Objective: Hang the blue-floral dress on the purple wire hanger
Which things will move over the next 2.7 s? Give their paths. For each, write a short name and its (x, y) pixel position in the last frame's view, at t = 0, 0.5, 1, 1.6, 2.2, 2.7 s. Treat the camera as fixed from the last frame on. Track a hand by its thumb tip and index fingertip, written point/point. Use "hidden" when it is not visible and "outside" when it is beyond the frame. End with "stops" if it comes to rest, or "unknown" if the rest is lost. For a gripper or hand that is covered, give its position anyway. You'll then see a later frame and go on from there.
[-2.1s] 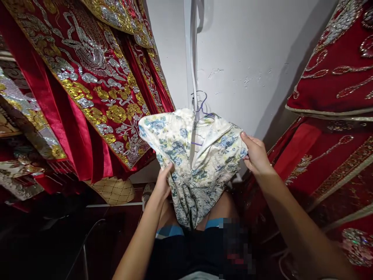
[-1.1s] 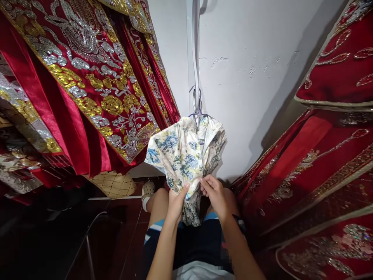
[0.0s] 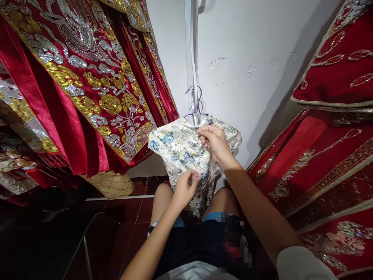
blue-floral dress: (192, 156) (193, 160) (196, 172) (211, 192) (205, 195) (191, 176)
left hand: (198, 176)/(199, 174) (184, 120)/(186, 125) (159, 163)/(164, 162) (212, 178)/(216, 181) (191, 189)/(183, 195) (167, 168)/(163, 174)
right hand: (199, 130)/(199, 132) (198, 143)/(203, 147) (200, 170)/(205, 174) (206, 161)/(201, 176) (217, 176)/(215, 177) (213, 140)/(209, 143)

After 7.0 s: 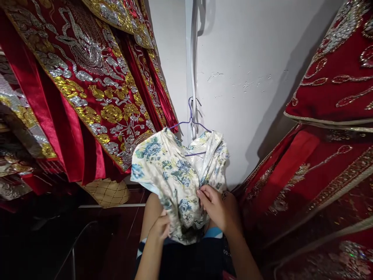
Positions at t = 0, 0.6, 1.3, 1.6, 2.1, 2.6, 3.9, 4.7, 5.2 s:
blue-floral dress: (181, 179) (192, 171) (188, 168) (189, 167) (190, 166) (198, 170) (194, 159) (188, 165) (189, 190)
right hand: (197, 191)/(200, 199) (193, 199)/(195, 206) (200, 152)/(203, 157) (195, 155)/(197, 159) (199, 141)/(200, 146) (201, 140)/(203, 145) (199, 137)/(196, 144) (190, 169)/(193, 178) (187, 177)/(185, 176)

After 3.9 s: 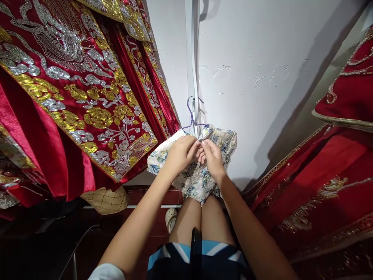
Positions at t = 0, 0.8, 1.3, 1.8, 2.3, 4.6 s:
blue-floral dress: (197, 167) (190, 172) (191, 205) (212, 207) (197, 176) (164, 199)
purple wire hanger: (194, 124) (194, 124) (194, 124) (194, 124) (194, 124) (139, 153)
right hand: (202, 142)/(198, 150) (193, 177)/(196, 186) (189, 188)/(186, 185) (213, 217)/(215, 209) (221, 157)/(216, 148) (191, 171)/(185, 152)

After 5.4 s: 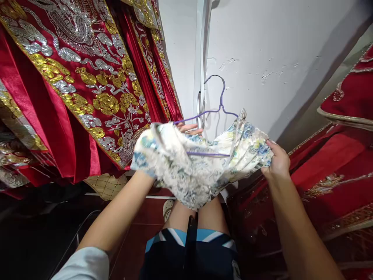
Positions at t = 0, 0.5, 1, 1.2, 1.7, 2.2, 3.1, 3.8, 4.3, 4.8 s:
blue-floral dress: (197, 167) (197, 164) (197, 164) (193, 165) (188, 165) (185, 164) (190, 161) (197, 158) stops
purple wire hanger: (214, 126) (201, 119) stops
black smartphone: (191, 241) (191, 241) (191, 241) (191, 241) (191, 241) (191, 241) (191, 241) (196, 226) (242, 263) (215, 253)
right hand: (264, 141)/(265, 143) (251, 144)/(252, 145) (214, 179)/(216, 180) (195, 180)/(199, 189) (191, 179)/(193, 179) (188, 176)/(190, 179) (207, 128)/(208, 132) (193, 226)/(195, 233) (245, 251)/(245, 253) (222, 233)/(215, 228)

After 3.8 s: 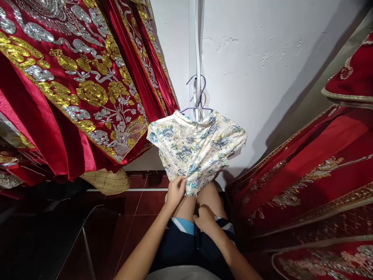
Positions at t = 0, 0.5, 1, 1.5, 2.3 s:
black smartphone: (197, 214) (240, 243) (216, 237) (208, 236) (213, 234)
left hand: (186, 180)/(188, 181) (187, 178)/(186, 179) (209, 206)/(213, 205) (199, 207)/(205, 204) (205, 205)/(207, 203)
right hand: (193, 214)/(196, 220) (244, 233)/(243, 235) (221, 219)/(215, 214) (216, 216)/(207, 213) (222, 222)/(217, 219)

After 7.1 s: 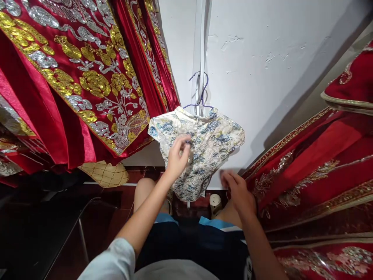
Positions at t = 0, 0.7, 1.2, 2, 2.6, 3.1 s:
blue-floral dress: (195, 149) (192, 152) (200, 159) (197, 203) (187, 166) (189, 157)
left hand: (190, 146)/(193, 140) (172, 104)/(174, 107) (163, 155)/(162, 150) (197, 184)/(204, 184) (161, 155)/(155, 160) (173, 124)/(173, 128)
right hand: (226, 172)/(226, 184) (198, 137)/(197, 143) (204, 165)/(203, 172) (207, 174)/(196, 189) (208, 137)/(209, 142) (216, 139)/(225, 146)

